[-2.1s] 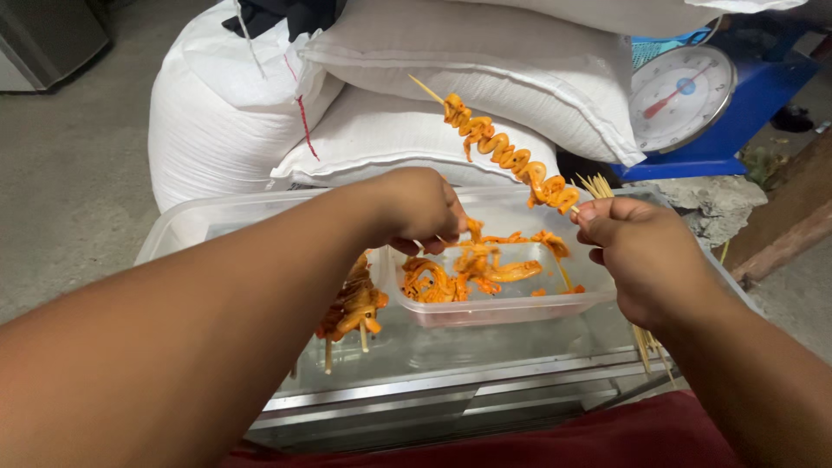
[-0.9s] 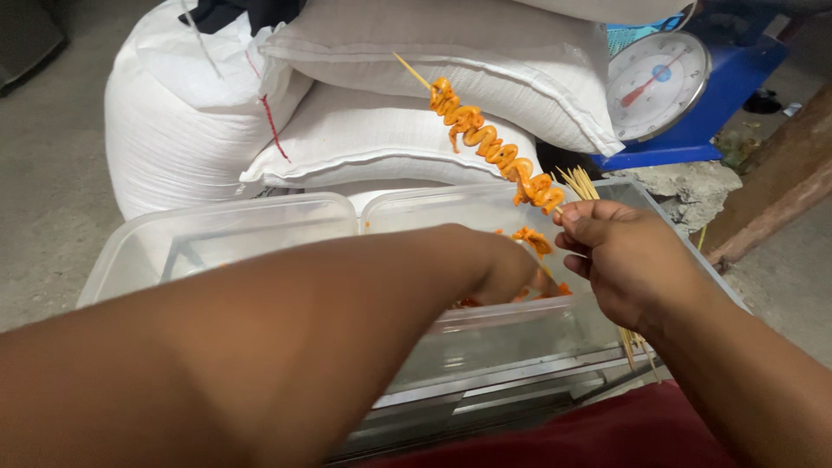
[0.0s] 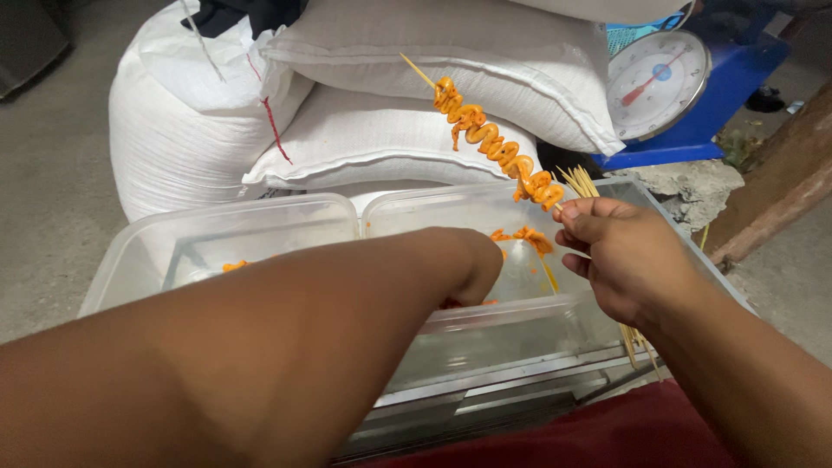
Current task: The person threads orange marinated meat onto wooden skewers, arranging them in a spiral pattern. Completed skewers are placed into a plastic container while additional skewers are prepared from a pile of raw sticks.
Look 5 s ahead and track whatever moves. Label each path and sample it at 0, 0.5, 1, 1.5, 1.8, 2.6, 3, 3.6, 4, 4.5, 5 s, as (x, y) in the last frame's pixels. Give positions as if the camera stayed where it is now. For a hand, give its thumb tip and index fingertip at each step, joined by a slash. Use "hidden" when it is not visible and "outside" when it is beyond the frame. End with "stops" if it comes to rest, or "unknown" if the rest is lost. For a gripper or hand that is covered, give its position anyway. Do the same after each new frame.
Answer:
wooden skewer threaded with orange meat: (499, 148) (500, 149) (486, 160) (484, 168) (481, 173) (470, 195) (471, 194) (465, 182) (465, 181) (454, 183) (436, 177)
short strip of orange marinated meat: hidden (466, 272) (439, 208) (406, 205) (389, 222) (355, 202) (338, 188) (347, 164) (338, 143) (320, 147) (346, 162)
left hand: (469, 306)/(471, 298) (484, 269)/(476, 263) (439, 214)/(447, 205) (408, 199)/(412, 205) (392, 191)/(395, 183) (343, 165)/(340, 154) (326, 165)/(323, 149) (347, 183)/(346, 151) (319, 144)/(306, 85) (303, 116)/(264, 83) (336, 123)/(256, 73)
right hand: (566, 217)/(558, 215) (566, 217)/(559, 213) (563, 223)/(554, 224) (562, 225)/(552, 226) (563, 224)/(553, 227) (562, 227)/(552, 228) (564, 219)/(557, 221) (569, 206)/(568, 203) (570, 211)/(563, 219) (560, 229)/(551, 235) (541, 243)/(530, 237)

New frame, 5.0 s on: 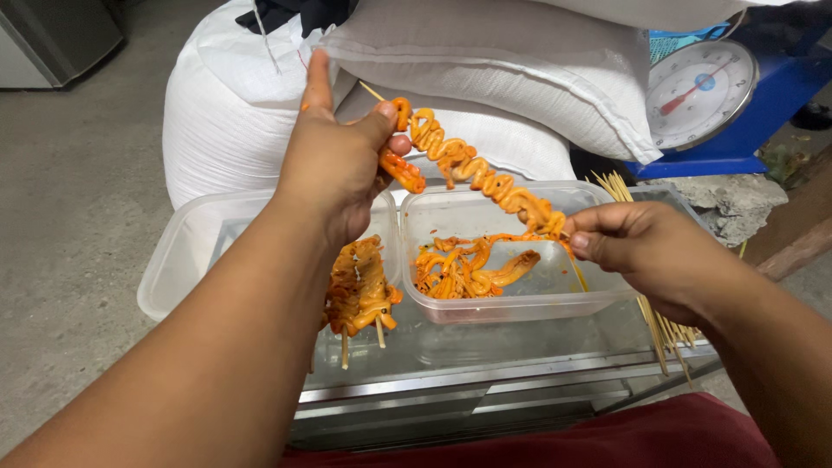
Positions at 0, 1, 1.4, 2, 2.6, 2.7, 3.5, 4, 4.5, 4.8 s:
short strip of orange marinated meat: (393, 153) (375, 127) (361, 118) (374, 135) (371, 110) (373, 109) (372, 110) stops
left hand: (389, 115)/(314, 64) (360, 121)/(370, 117) (341, 110)/(353, 103) (360, 131)/(363, 124) (361, 88)/(372, 82) (366, 76)/(374, 74) (353, 77)/(371, 84) (369, 80)/(370, 88) (353, 77)/(359, 84) (354, 76)/(360, 89)
right hand: (579, 245)/(566, 238) (593, 211)/(584, 215) (589, 216)/(584, 216) (600, 211)/(595, 208) (594, 220)/(588, 225) (596, 224)/(590, 226) (596, 228)/(588, 226) (598, 221)/(592, 223) stops

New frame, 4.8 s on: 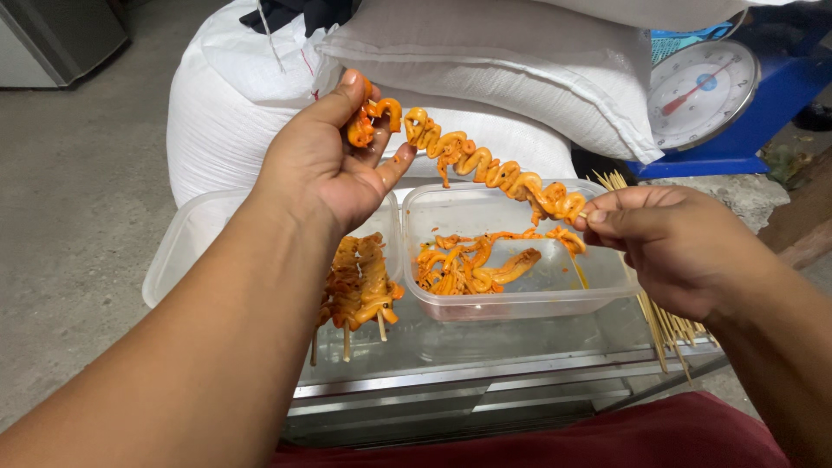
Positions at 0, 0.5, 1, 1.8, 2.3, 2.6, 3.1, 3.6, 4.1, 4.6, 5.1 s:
wooden skewer threaded with orange meat: (476, 160) (470, 159) (469, 161) (475, 156) (474, 158) (470, 163) (468, 155) (465, 150) (457, 149) (446, 171) (438, 191)
short strip of orange marinated meat: (369, 116) (365, 119) (380, 133) (398, 119) (380, 118) (360, 130) (358, 124) (354, 119) (346, 105) (354, 118) (365, 143)
left hand: (354, 76)/(359, 88) (352, 81)/(355, 93) (369, 102)/(379, 108) (398, 87)/(400, 93) (357, 126)/(364, 141) (343, 136)/(343, 123) (337, 127)/(334, 115) (341, 119)/(333, 104) (315, 92)/(332, 96) (340, 108)/(352, 108) (349, 110)/(351, 117)
right hand: (600, 218)/(590, 219) (601, 204)/(606, 225) (590, 211)/(575, 217) (587, 219)/(583, 229) (595, 216)/(593, 214) (598, 201)/(594, 200) (597, 195)/(596, 187) (601, 189)/(599, 180) (586, 217)/(589, 199) (565, 242)/(566, 224) (536, 260)/(540, 249)

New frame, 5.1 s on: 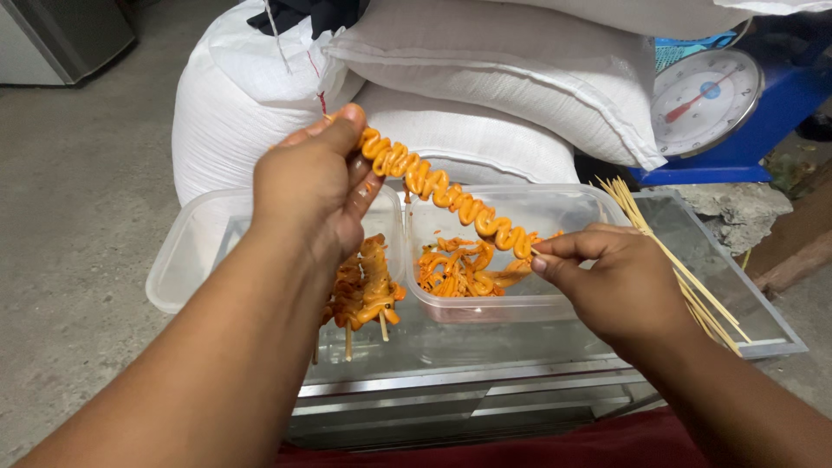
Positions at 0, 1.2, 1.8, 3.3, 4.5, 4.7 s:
left hand: (354, 108)/(356, 115) (350, 126)/(362, 142) (399, 135)/(396, 133) (453, 172)/(442, 191) (498, 206)/(460, 206) (516, 227)/(485, 220)
right hand: (539, 261)/(543, 250) (521, 270)/(522, 264) (526, 264)/(528, 261) (534, 265)/(535, 264) (535, 258)/(534, 256) (535, 256)/(532, 255)

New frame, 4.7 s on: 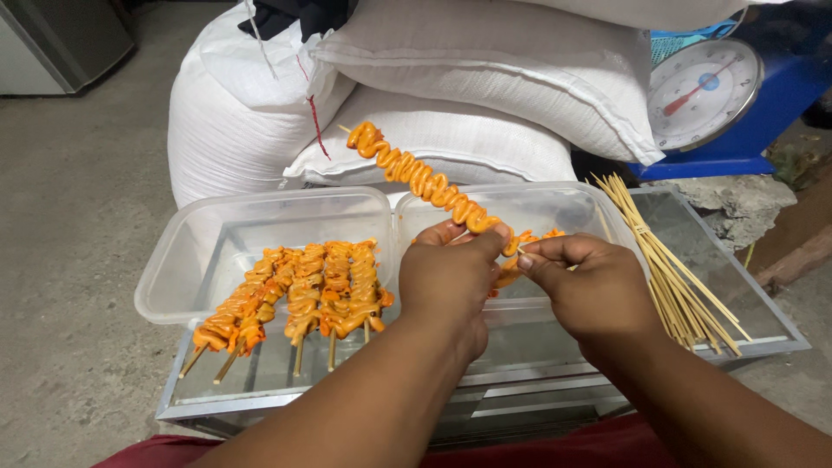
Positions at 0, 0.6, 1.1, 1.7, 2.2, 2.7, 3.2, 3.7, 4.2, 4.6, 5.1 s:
short strip of orange marinated meat: (365, 139) (369, 139) (365, 142) (359, 141) (351, 149) (354, 140) (354, 144) (359, 135) (359, 130) (353, 139) (347, 141)
left hand: (503, 229)/(473, 223) (491, 215)/(483, 227) (482, 216)/(482, 223) (462, 200)/(466, 214) (426, 176)/(431, 193) (410, 166)/(422, 186) (390, 153)/(381, 151) (332, 109)/(358, 126) (379, 130)/(379, 149) (379, 152)/(375, 154) (369, 149)/(359, 152)

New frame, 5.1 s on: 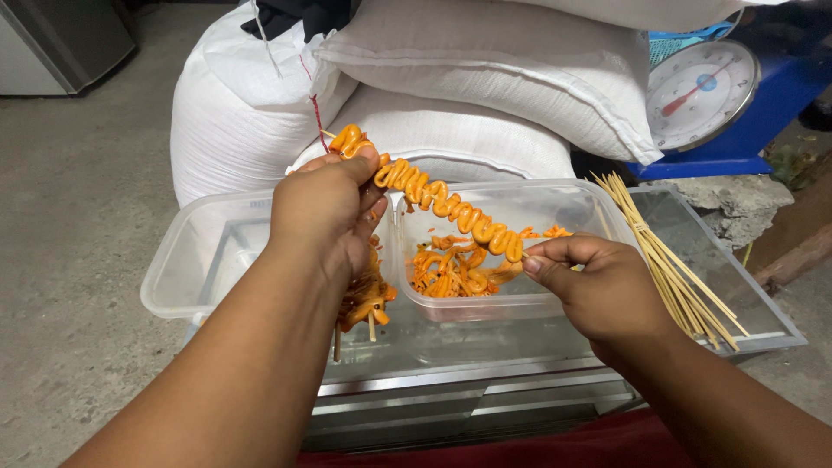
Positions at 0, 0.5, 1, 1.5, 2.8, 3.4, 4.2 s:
wooden skewer threaded with orange meat: (429, 194) (431, 192) (432, 197) (427, 202) (433, 183) (421, 169) (408, 141)
short strip of orange marinated meat: (350, 142) (353, 137) (360, 152) (351, 148) (347, 132) (355, 93) (341, 45)
left hand: (372, 149)/(363, 152) (362, 136)/(360, 140) (344, 137)/(362, 146) (356, 141)/(351, 146) (402, 154)/(393, 148) (405, 167)/(347, 133) (444, 174)/(444, 162)
right hand: (530, 263)/(527, 260) (527, 264)/(527, 261) (530, 265)/(529, 262) (528, 271)/(527, 269) (536, 256)/(532, 256) (509, 275)/(505, 275) (487, 250)/(484, 251)

